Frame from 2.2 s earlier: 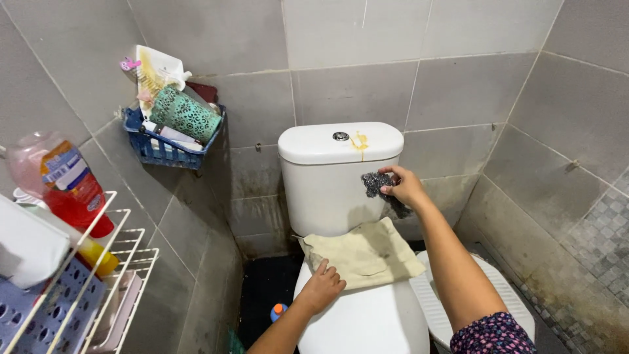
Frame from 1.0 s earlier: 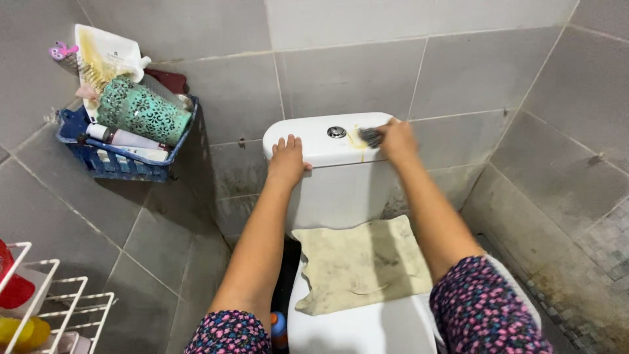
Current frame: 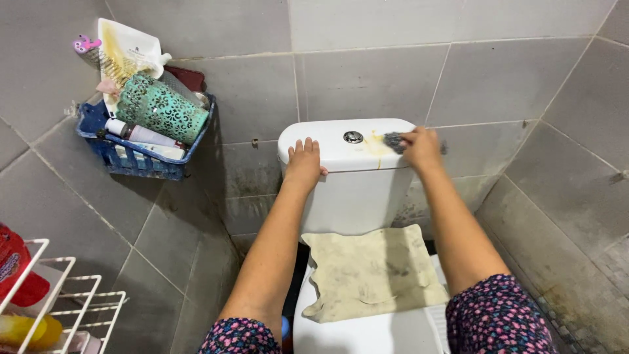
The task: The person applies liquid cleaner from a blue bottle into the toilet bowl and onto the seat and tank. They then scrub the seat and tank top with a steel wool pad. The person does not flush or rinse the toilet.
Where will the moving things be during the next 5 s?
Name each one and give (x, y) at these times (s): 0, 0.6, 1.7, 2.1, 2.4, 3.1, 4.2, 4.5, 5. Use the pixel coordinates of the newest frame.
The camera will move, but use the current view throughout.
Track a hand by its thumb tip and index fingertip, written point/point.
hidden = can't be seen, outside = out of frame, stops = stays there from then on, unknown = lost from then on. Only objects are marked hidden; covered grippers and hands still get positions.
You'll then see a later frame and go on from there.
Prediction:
steel wool pad: (400, 143) (410, 143) (346, 165) (409, 161) (356, 165) (372, 164) (341, 153) (355, 147) (364, 120)
right hand: (403, 141)/(402, 134) (415, 143)/(413, 136) (351, 166)/(343, 162) (420, 164)/(413, 155) (360, 166)/(350, 160) (383, 165)/(374, 160) (354, 161)/(338, 147) (367, 149)/(353, 140) (372, 123)/(363, 117)

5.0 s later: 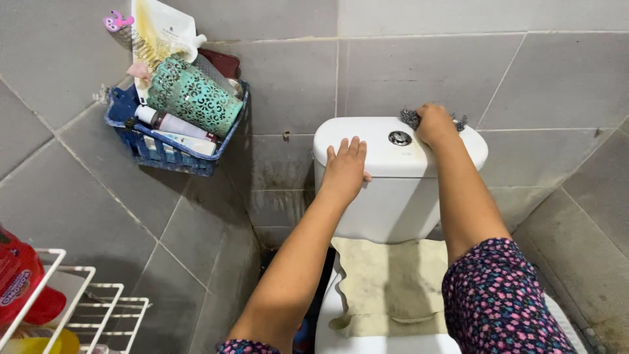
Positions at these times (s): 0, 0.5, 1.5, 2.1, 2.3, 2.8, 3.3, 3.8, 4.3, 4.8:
steel wool pad: (415, 119) (423, 157) (418, 151) (414, 130) (421, 147) (435, 141) (452, 154) (435, 152) (420, 149) (422, 133)
right hand: (424, 124)/(414, 116) (436, 161)/(421, 150) (431, 156)/(418, 147) (423, 130)/(416, 124) (425, 147)/(420, 141) (445, 145)/(436, 138) (461, 159)/(446, 148) (439, 155)/(429, 146) (431, 154)/(419, 146) (432, 135)/(427, 129)

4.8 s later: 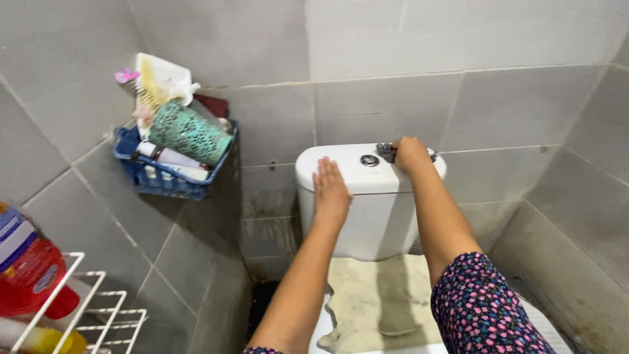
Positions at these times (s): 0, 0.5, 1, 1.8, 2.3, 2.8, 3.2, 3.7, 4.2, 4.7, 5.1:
steel wool pad: (389, 152) (318, 150) (342, 160) (335, 175) (344, 178) (312, 152) (364, 146) (414, 161) (349, 180) (420, 179) (350, 182)
left hand: (351, 192)/(332, 160) (341, 184)/(331, 156) (349, 193)/(307, 164) (333, 191)/(285, 162) (337, 195)/(283, 166) (338, 189)/(314, 154) (345, 193)/(325, 165) (347, 195)/(330, 165) (344, 197)/(338, 164) stops
right hand: (398, 153)/(393, 149) (329, 151)/(317, 145) (349, 158)/(337, 156) (347, 176)/(327, 178) (351, 182)/(332, 182) (317, 158)/(307, 150) (375, 150)/(361, 140) (427, 164)/(410, 152) (355, 187)/(342, 175) (425, 184)/(411, 170) (349, 190)/(344, 177)

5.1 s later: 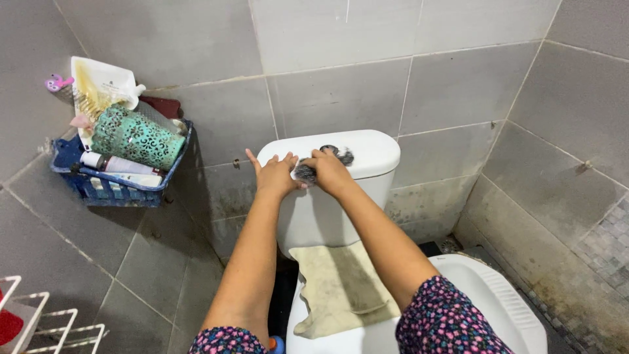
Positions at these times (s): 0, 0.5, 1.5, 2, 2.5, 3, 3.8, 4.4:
steel wool pad: (309, 172) (353, 156) (345, 146) (348, 156) (338, 134) (345, 154) (342, 160) (359, 148)
left hand: (307, 192)/(296, 159) (308, 188)/(297, 156) (308, 189)/(298, 156) (310, 188)/(300, 155) (311, 188)/(299, 155) (312, 189)/(301, 155) (318, 190)/(305, 156) (320, 183)/(306, 151)
right hand: (308, 180)/(302, 168) (355, 163)/(344, 150) (347, 146)/(338, 140) (353, 158)/(341, 151) (343, 135)/(332, 129) (349, 156)/(350, 150) (346, 160)/(339, 154) (377, 145)/(363, 130)

